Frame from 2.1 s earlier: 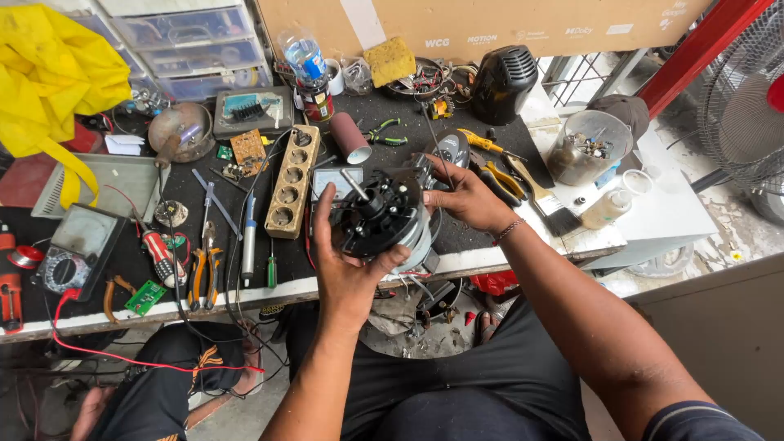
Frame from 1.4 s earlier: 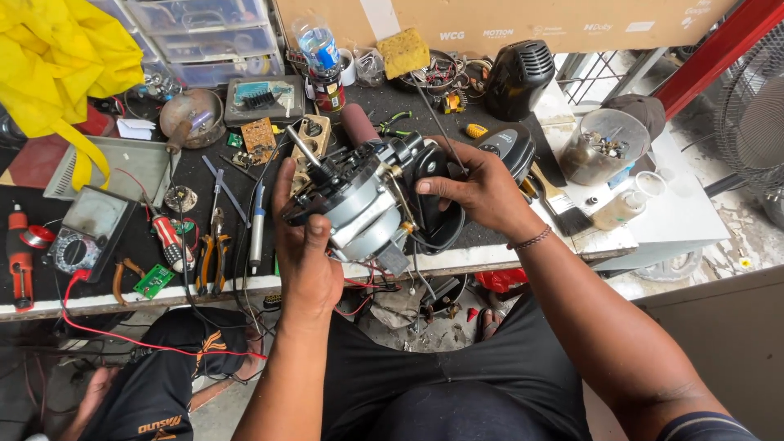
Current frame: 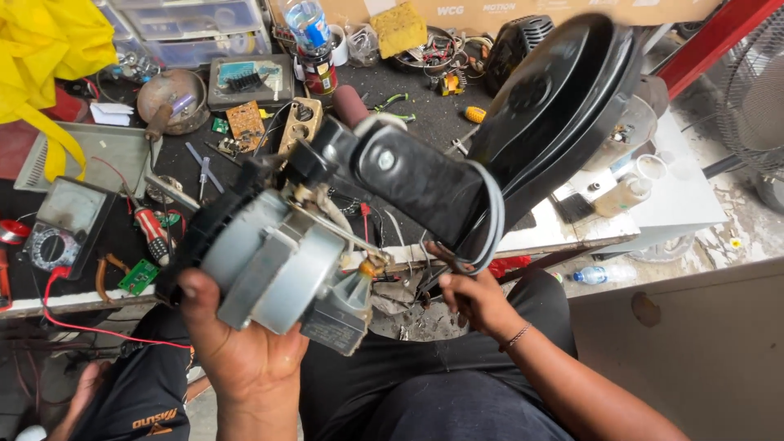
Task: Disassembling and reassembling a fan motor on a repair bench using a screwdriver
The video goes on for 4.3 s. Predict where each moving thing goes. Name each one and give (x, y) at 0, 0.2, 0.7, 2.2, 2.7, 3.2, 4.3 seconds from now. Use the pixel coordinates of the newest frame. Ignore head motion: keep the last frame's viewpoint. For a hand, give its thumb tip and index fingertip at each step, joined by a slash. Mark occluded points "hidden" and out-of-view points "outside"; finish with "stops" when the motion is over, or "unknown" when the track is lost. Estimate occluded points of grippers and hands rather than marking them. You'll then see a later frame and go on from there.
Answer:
fan motor with black neck and base: (410, 181) (431, 142) (205, 98) (494, 153) (483, 161) (486, 164) (496, 161)
long thin screwdriver: (451, 258) (469, 261) (516, 265) (644, 181) hidden hidden hidden
left hand: (191, 279)/(237, 221) (161, 244)/(236, 179) outside/(33, 54) (334, 219)/(394, 170) (389, 212)/(400, 193) (412, 221)/(415, 214) (454, 201)/(435, 170)
right hand: (442, 280)/(428, 246) (433, 288)/(425, 260) (474, 296)/(478, 300) (577, 192)/(591, 212) (558, 179)/(573, 185) (572, 172)/(563, 172) (585, 172)/(584, 120)

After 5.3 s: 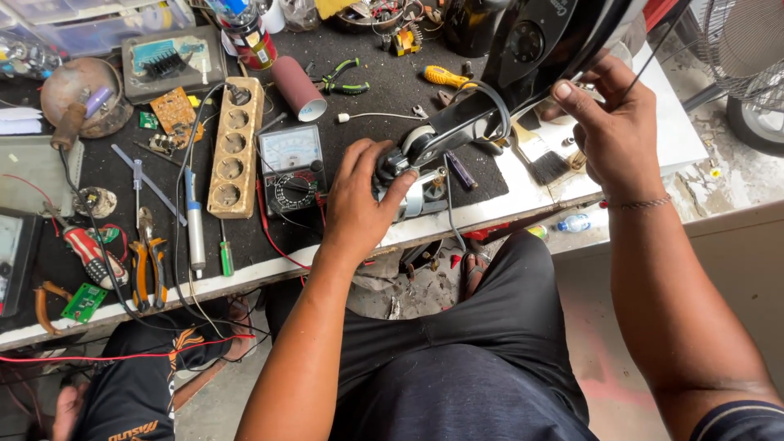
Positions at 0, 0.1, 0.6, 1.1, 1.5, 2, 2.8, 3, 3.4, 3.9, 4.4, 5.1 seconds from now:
fan motor with black neck and base: (456, 125) (454, 126) (454, 121) (451, 120) (451, 120) (447, 121) (442, 120) (441, 120) (441, 119) (441, 116) stops
long thin screwdriver: (635, 80) (631, 73) (643, 165) (549, 226) (624, 218) (594, 123) (543, 101) (540, 98) (524, 90) (487, 83) (487, 90) (475, 99)
right hand: (553, 88)/(565, 72) (551, 84)/(556, 63) (617, 180)/(594, 165) (579, 267)/(562, 239) (645, 249)/(643, 195) (654, 98)/(629, 112) (574, 71)/(614, 21) (569, 70)/(603, 28) (549, 63)/outside outside outside/(563, 1) (554, 28)/(555, 27)

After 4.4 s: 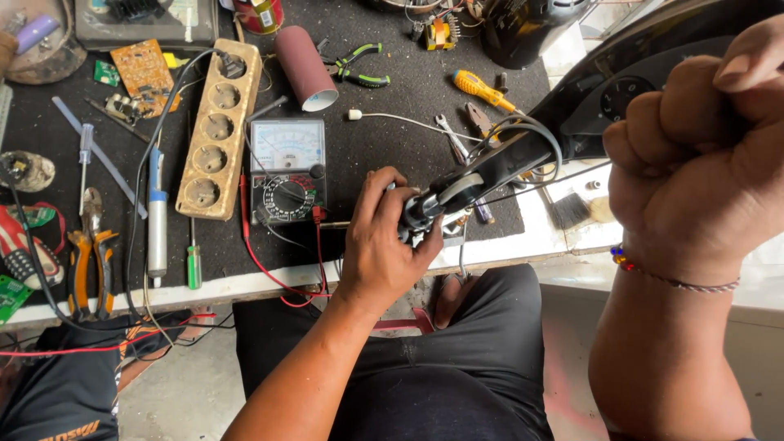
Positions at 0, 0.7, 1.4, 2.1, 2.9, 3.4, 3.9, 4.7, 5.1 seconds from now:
long thin screwdriver: (582, 172) (571, 187) (574, 169) (563, 170) (607, 143) (604, 148) (598, 149) (567, 193) (567, 216)
right hand: (729, 73)/(736, 97) (717, 134)/(727, 136) (717, 63)/(724, 82) (740, 166)/(731, 164) (734, 45)/(717, 27) (717, 43)/(724, 14) (716, 39)/(716, 25) (688, 97)/(645, 92) (734, 157)/(665, 138)

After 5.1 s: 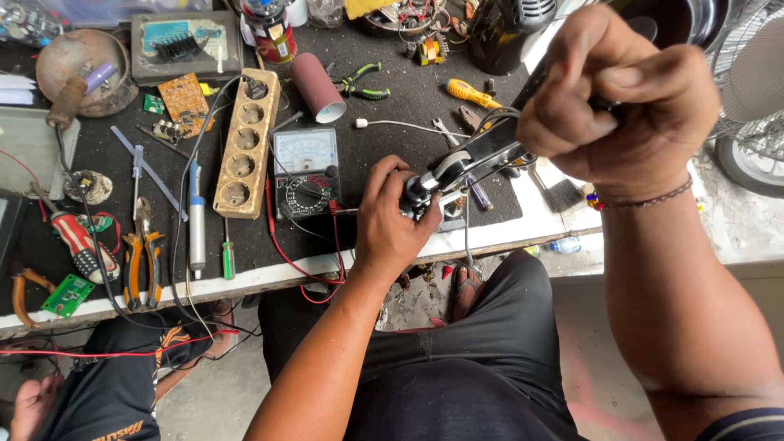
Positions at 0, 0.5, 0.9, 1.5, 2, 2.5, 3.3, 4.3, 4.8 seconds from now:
long thin screwdriver: (521, 149) (530, 140) (533, 142) (541, 133) (536, 138) (535, 145) (559, 110) (577, 104) (624, 139)
left hand: (431, 196)/(418, 177) (432, 195)/(417, 179) (432, 196)/(419, 179) (435, 198)/(420, 180) (436, 191)/(427, 152) (435, 197)/(423, 160) stops
right hand: (623, 86)/(575, 80) (624, 59)/(577, 57) (669, 71)/(584, 64) (637, 28)/(635, 60) (650, 30)/(576, 46) (625, 73)/(595, 48) (592, 54)/outside (638, 66)/(661, 21) (699, 107)/(729, 77)

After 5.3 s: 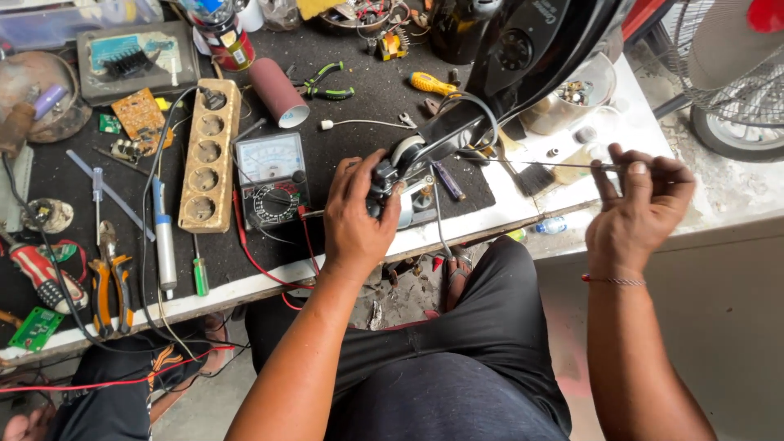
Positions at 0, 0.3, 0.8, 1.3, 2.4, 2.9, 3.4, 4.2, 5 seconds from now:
long thin screwdriver: (582, 167) (585, 169) (578, 178) (539, 215) (524, 220) (525, 221) (605, 245) (543, 249) (472, 273)
right hand: (641, 166)/(660, 167) (636, 173)/(653, 172) (611, 189)/(622, 182) (558, 246)/(560, 230) (532, 255)/(537, 237) (537, 258)/(543, 240) (657, 269)/(650, 253) (591, 276)/(589, 263) (487, 314)/(490, 305)

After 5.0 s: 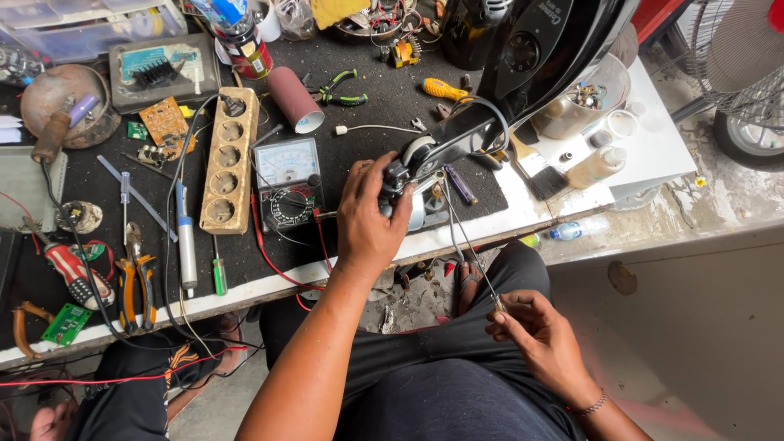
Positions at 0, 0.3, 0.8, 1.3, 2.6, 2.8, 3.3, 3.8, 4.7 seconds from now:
fan motor with black neck and base: (448, 135) (448, 134) (448, 136) (448, 141) (431, 126) (431, 126) (419, 146) (412, 157) (412, 161)
long thin screwdriver: (484, 276) (522, 259) (672, 262) (513, 250) (491, 264) (486, 265) (513, 285) (491, 230) (503, 270)
left hand: (409, 184)/(393, 155) (408, 185)/(392, 155) (409, 183)/(393, 155) (409, 176)/(390, 147) (410, 156)/(387, 132) (404, 156)/(384, 133) (387, 176)/(375, 168) (382, 173)/(360, 173) (391, 187)/(361, 181)
right hand: (499, 317)/(502, 307) (558, 300)/(555, 281) (753, 268)/(747, 255) (475, 252)/(487, 230) (430, 227)/(442, 195) (432, 226)/(445, 200) (441, 254)/(459, 227) (444, 246)/(458, 228) (445, 227)/(451, 224)

